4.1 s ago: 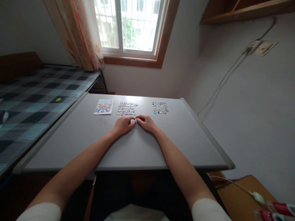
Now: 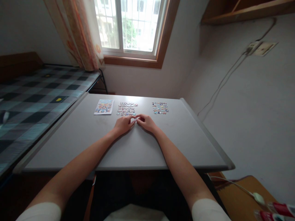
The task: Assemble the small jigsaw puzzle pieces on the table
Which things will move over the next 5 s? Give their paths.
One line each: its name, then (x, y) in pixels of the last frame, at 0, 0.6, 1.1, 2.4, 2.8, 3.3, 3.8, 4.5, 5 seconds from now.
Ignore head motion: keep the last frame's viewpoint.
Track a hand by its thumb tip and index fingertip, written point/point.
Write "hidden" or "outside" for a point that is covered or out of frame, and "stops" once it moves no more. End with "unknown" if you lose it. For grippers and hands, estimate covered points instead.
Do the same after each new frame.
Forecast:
small pale jigsaw piece: (136, 119) (135, 120) (135, 119) (135, 119) (135, 119) (135, 118) (134, 119) (118, 117) (118, 118)
left hand: (135, 121)/(135, 118) (135, 122)/(135, 119) (135, 122)/(135, 119) (135, 122)/(135, 119) (135, 121)/(135, 118) (134, 121)/(135, 118) (134, 121)/(134, 118) (117, 119)/(117, 118) (119, 119)/(116, 118)

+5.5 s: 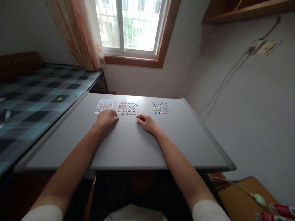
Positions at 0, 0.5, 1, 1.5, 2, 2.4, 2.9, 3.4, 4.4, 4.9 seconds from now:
small pinkish jigsaw piece: (137, 117) (137, 116) (138, 109) hidden hidden hidden hidden (144, 107) stops
small multicolored jigsaw piece: (137, 105) (137, 105) (137, 105) (138, 107) (140, 107) (140, 107) (138, 108) (141, 113) (140, 115) (138, 120)
left hand: (119, 118)/(117, 118) (119, 117)/(116, 118) (132, 124)/(132, 122) (133, 124)/(133, 122) (132, 124)/(132, 121) (132, 124)/(132, 121) (133, 124)/(132, 123) (134, 124)/(134, 122) (135, 125)/(135, 120) (134, 122)/(135, 121)
right hand: (138, 120)/(136, 119) (139, 119)/(136, 118) (138, 112)/(137, 109) (139, 107)/(139, 106) (141, 113)/(141, 108) (140, 113)/(141, 107) (137, 113)/(137, 108) (141, 115)/(140, 115) (140, 116)/(139, 115) (138, 121)/(137, 120)

